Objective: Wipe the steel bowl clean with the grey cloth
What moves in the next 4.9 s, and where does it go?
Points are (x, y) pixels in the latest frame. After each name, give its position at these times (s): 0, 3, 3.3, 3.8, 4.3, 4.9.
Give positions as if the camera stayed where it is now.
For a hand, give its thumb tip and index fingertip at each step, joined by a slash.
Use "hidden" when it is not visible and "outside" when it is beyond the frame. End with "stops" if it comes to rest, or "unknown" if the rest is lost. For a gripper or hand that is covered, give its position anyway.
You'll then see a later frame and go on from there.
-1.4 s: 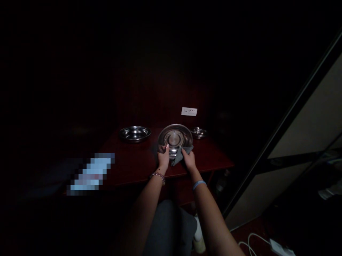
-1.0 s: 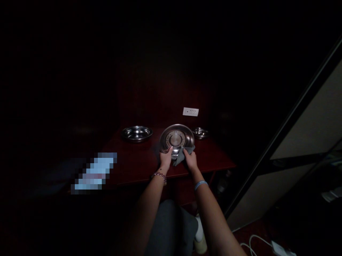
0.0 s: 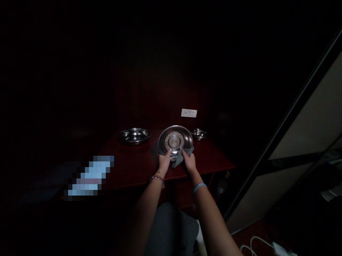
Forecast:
grey cloth: (181, 156) (184, 153) (185, 152) (188, 150) (193, 150) (188, 151)
left hand: (171, 151)/(169, 147) (174, 156)/(173, 153) (174, 155)/(174, 153) (174, 157)/(174, 154) (171, 156)/(172, 153) (171, 155)/(170, 149)
right hand: (182, 151)/(181, 153) (178, 153)/(185, 153) (182, 152)/(186, 150) (186, 148)/(188, 146) (196, 145)/(192, 145) (189, 145)/(187, 146)

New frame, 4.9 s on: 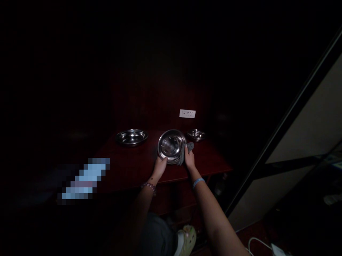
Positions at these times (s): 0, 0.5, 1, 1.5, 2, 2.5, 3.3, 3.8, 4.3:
large steel bowl: (172, 146) (173, 147) (176, 146) (175, 145) (178, 149) (173, 149) (176, 149) stops
grey cloth: (185, 151) (189, 150) (186, 153) (184, 153) (189, 153) (194, 146) (179, 149) (175, 148) (174, 150)
left hand: (167, 156)/(167, 150) (168, 156)/(168, 151) (172, 153)/(166, 146) (174, 158)/(171, 149) (172, 160)/(170, 149) (164, 153)/(163, 150) stops
right hand: (186, 146)/(185, 147) (187, 147)/(187, 146) (184, 149)/(185, 148) (182, 150)/(185, 147) (187, 148)/(190, 147) (193, 146)/(197, 145) (178, 152)/(180, 149) (172, 157)/(169, 147) (169, 160)/(165, 151)

